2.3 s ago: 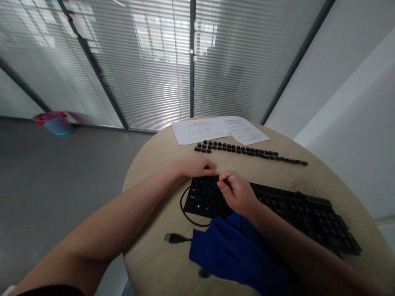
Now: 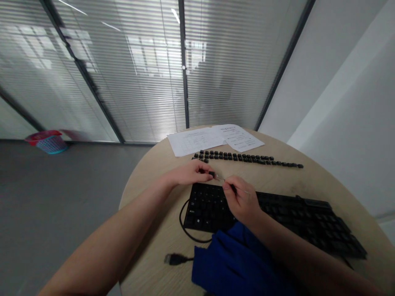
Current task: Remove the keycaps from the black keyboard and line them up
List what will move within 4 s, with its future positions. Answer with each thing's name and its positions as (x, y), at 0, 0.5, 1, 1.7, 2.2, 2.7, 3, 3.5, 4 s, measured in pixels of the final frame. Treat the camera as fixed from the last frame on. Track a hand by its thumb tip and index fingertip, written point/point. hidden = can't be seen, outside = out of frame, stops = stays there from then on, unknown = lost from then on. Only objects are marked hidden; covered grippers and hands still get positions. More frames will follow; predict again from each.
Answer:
wire keycap puller: (230, 185) (232, 183) (234, 181) (232, 178) hidden hidden hidden hidden (239, 161)
black keycap: (212, 174) (212, 175) (211, 179) (210, 176) (212, 178) (211, 171) (211, 162) stops
left hand: (211, 178)/(213, 181) (213, 178)/(211, 181) (212, 180)/(214, 176) (212, 181)/(212, 180) (200, 178)/(192, 179) (198, 186)/(185, 187) (198, 185)/(184, 187) (199, 186)/(187, 186) (201, 179)/(192, 182)
right hand: (226, 184)/(225, 190) (236, 179)/(229, 187) (238, 179)/(231, 185) (237, 178)/(230, 184) (220, 176)/(218, 175) (213, 174)/(212, 172) (213, 164)/(213, 163) (211, 163)/(212, 162) (245, 144)/(230, 155)

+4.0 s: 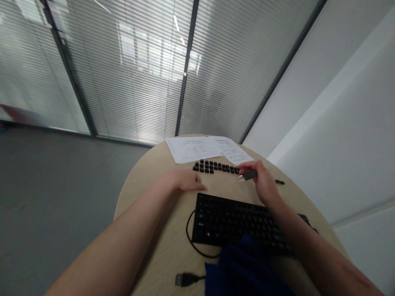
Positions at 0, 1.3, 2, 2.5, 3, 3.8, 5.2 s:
wire keycap puller: (249, 174) (245, 195) (240, 198) (240, 200) (238, 201) (242, 204) (245, 194)
left hand: (207, 188)/(194, 191) (211, 172)/(216, 175) (226, 185)/(218, 193) (226, 192)/(217, 197) (225, 193)/(216, 198) (225, 193)/(216, 198) (228, 185)/(222, 186)
right hand: (257, 160)/(238, 168) (249, 184)/(242, 194) (239, 195)/(237, 205) (238, 194)/(237, 205) (232, 206)/(236, 212) (239, 207)/(239, 215) (242, 196)/(240, 199)

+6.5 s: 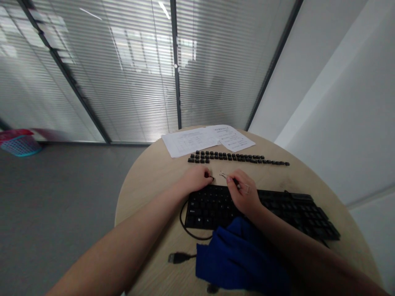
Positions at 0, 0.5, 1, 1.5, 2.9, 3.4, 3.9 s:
wire keycap puller: (233, 180) (233, 181) hidden hidden (250, 171) (238, 183) (239, 185)
black keycap: (211, 178) (214, 175) (214, 175) (214, 163) stops
left hand: (211, 179)/(209, 181) (210, 171)/(207, 176) (207, 177)/(204, 180) (205, 177)/(204, 179) (211, 175)/(206, 179) (213, 180)/(208, 184) (220, 187)/(213, 187)
right hand: (229, 178)/(230, 186) (231, 176)/(228, 182) (215, 176)/(216, 171) (215, 166)/(213, 166) (254, 152)/(241, 167) (240, 174)/(238, 181) (236, 184)/(235, 189)

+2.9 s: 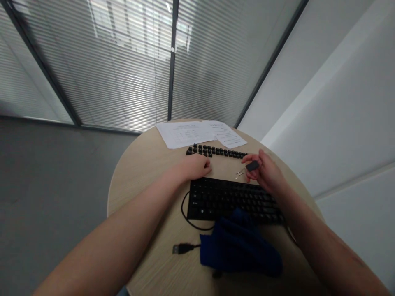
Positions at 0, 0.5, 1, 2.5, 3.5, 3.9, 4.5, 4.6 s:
wire keycap puller: (252, 166) (239, 178) (239, 179) (234, 181) (238, 184) (244, 180) (240, 186) (239, 188)
black keycap: hidden hidden hidden hidden hidden (231, 183) (228, 174) (227, 174)
left hand: (210, 169)/(205, 173) (212, 174)/(206, 178) (219, 181)/(212, 181) (219, 180)/(211, 179) (217, 182)/(210, 180) (218, 182)/(211, 181) (225, 176)/(221, 177) (226, 176)/(221, 177)
right hand: (257, 149)/(243, 162) (243, 169)/(237, 176) (237, 178)/(234, 183) (229, 186)/(228, 187) (234, 187)/(231, 188) (242, 179)/(239, 182) (235, 188)/(234, 188) (233, 190)/(233, 191)

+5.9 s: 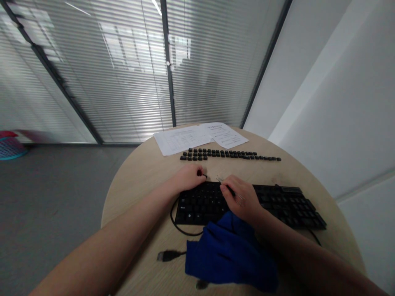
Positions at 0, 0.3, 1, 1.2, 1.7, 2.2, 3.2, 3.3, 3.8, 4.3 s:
black keycap: (204, 177) (204, 178) (203, 176) (201, 175) (203, 173) (204, 173) (209, 167) (211, 165) (210, 159) (211, 159)
right hand: (222, 187)/(223, 192) (223, 187)/(223, 193) (223, 186)/(224, 193) (223, 186)/(224, 193) (223, 186)/(224, 193) (224, 184)/(223, 192) (211, 171)/(209, 168) (212, 167)/(211, 164) (211, 161)/(211, 158) (215, 154)/(215, 154)

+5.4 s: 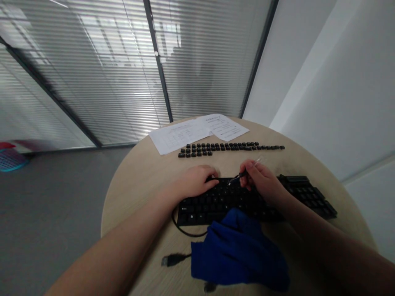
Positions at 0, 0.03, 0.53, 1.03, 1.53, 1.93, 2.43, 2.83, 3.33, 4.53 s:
wire keycap puller: (242, 173) (242, 174) (240, 175) (233, 181) (233, 183) (234, 185) (231, 187) (230, 185) (230, 184) (231, 192)
black keyboard: (254, 198) (254, 198) (252, 197) (248, 200) stops
left hand: (217, 182)/(217, 180) (217, 182)/(217, 181) (216, 182)/(218, 180) (211, 185)/(210, 186) stops
right hand: (244, 162)/(241, 173) (244, 162)/(241, 174) (243, 163)/(238, 174) (236, 170)/(232, 181) (236, 171)/(231, 182) (235, 173)/(232, 185) (229, 177)/(230, 186) (227, 175)/(229, 185) (227, 170)/(229, 183) (227, 191)/(229, 198)

